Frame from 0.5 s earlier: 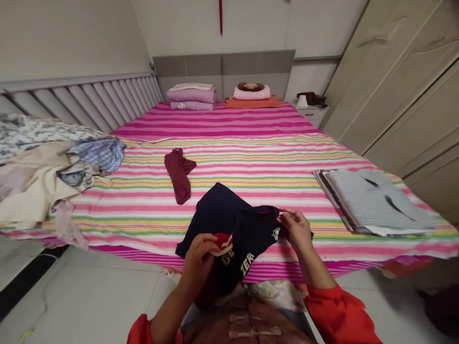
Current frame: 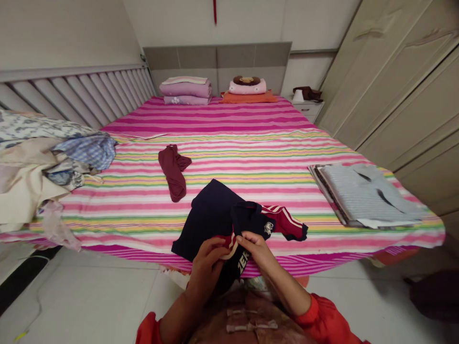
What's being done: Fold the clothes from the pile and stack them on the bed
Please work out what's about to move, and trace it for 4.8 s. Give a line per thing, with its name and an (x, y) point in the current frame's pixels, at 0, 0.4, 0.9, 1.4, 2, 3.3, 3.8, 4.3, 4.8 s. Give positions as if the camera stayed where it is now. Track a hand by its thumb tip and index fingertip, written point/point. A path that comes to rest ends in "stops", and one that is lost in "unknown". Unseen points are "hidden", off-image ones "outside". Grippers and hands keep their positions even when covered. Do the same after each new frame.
navy T-shirt with red sleeves: (219, 225) (223, 224) (224, 226) (225, 232) (224, 232) (215, 201) (230, 158) (243, 177) (246, 146)
left hand: (218, 254)/(228, 250) (212, 251)/(213, 251) (236, 257)/(225, 251) (212, 230)/(207, 219) (211, 231)/(208, 218) (158, 154)/(157, 165) (91, 89)/(94, 76) unknown
right hand: (236, 236)/(237, 244) (260, 216)/(260, 221) (270, 211)/(261, 209) (260, 221)/(260, 211) (256, 224)/(253, 201) (282, 183)/(286, 182) (370, 98)/(369, 87) unknown

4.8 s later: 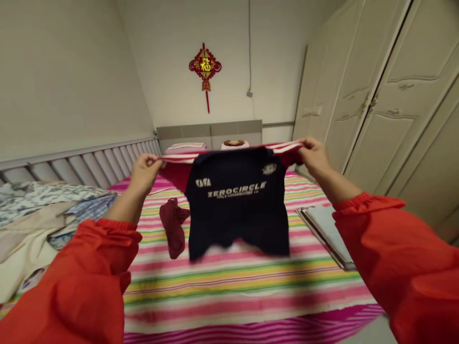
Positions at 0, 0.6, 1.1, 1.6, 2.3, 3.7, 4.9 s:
navy T-shirt with red sleeves: (237, 201) (235, 231) stops
left hand: (165, 161)/(157, 162) (191, 267)/(183, 266) (179, 266)/(178, 275) (181, 240)/(182, 243) (229, 244)/(230, 237) (220, 236)/(222, 232) (221, 218)/(220, 213)
right hand: (293, 148)/(294, 146) (292, 260)/(287, 254) (307, 262)/(308, 259) (303, 239)/(307, 235) (256, 243)/(252, 237) (261, 217)/(261, 211) (260, 197)/(262, 199)

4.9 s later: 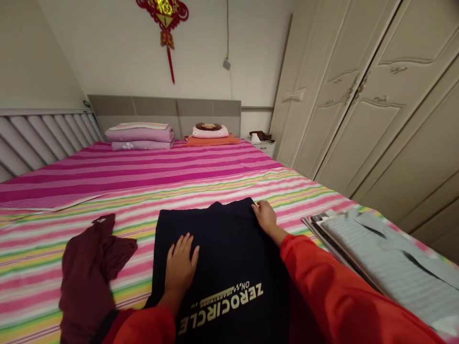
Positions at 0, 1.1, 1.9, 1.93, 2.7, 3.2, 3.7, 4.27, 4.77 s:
left hand: (195, 248)/(193, 237) (194, 249)/(193, 237) (194, 249)/(194, 237) (194, 249)/(193, 237) (177, 212)/(171, 205) (183, 207)/(180, 201) (175, 220)/(170, 213) (209, 304)/(202, 280) (207, 304)/(202, 280)
right hand: (254, 205)/(255, 206) (218, 222)/(216, 213) (267, 218)/(268, 209) (261, 222)/(261, 212) (251, 239)/(254, 228) (251, 240)/(254, 228) (251, 238)/(254, 228) (253, 239)/(256, 227) (228, 303)/(228, 275)

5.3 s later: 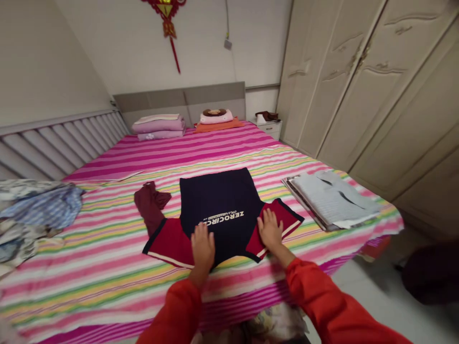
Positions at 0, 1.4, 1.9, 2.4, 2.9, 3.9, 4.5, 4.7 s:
maroon garment: (150, 204) hidden (142, 211) stops
right hand: (258, 220)/(259, 211) (266, 229)/(268, 218) (266, 228)/(267, 217) (255, 226)/(256, 215) (272, 209)/(272, 201) (288, 230)/(296, 233) (286, 216)/(289, 221) (283, 209)/(284, 211)

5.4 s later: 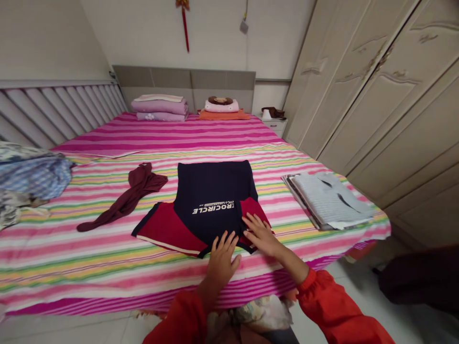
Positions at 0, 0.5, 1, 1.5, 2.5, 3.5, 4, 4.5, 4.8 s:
navy T-shirt with red sleeves: (216, 203) (217, 201) (217, 201) (218, 201) (216, 201) (220, 249) stops
left hand: (237, 253)/(238, 237) (170, 235)/(162, 229) (161, 215)/(157, 216) (194, 232)/(191, 212) (182, 231)/(180, 233) unknown
right hand: (247, 230)/(241, 216) (240, 222)/(240, 211) (240, 222)/(239, 211) (240, 222)/(240, 211) (259, 223)/(264, 227) (296, 292)/(292, 286) (283, 266)/(283, 256) (244, 225)/(240, 214) (233, 217)/(230, 207)

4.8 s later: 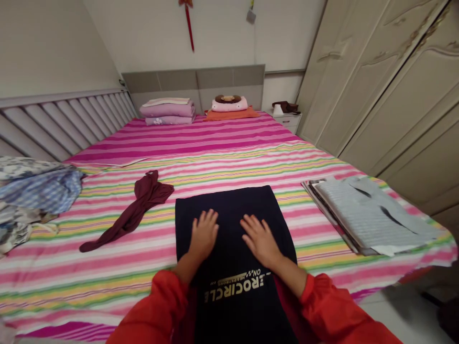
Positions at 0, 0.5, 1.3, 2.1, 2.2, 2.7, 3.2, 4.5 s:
navy T-shirt with red sleeves: (233, 268) (233, 268) (233, 268) (232, 267) (233, 267) (233, 258) (231, 237) (224, 227)
left hand: (215, 226)/(217, 215) (210, 207)/(211, 197) (212, 212)/(213, 202) (181, 213)/(176, 214) (183, 213)/(177, 217) (186, 190)/(183, 193) unknown
right hand: (246, 233)/(241, 220) (245, 204)/(243, 195) (234, 208)/(232, 200) (269, 202)/(274, 197) (270, 202)/(276, 200) (269, 185)/(272, 186) (277, 199)/(280, 197) (203, 290)/(201, 275)

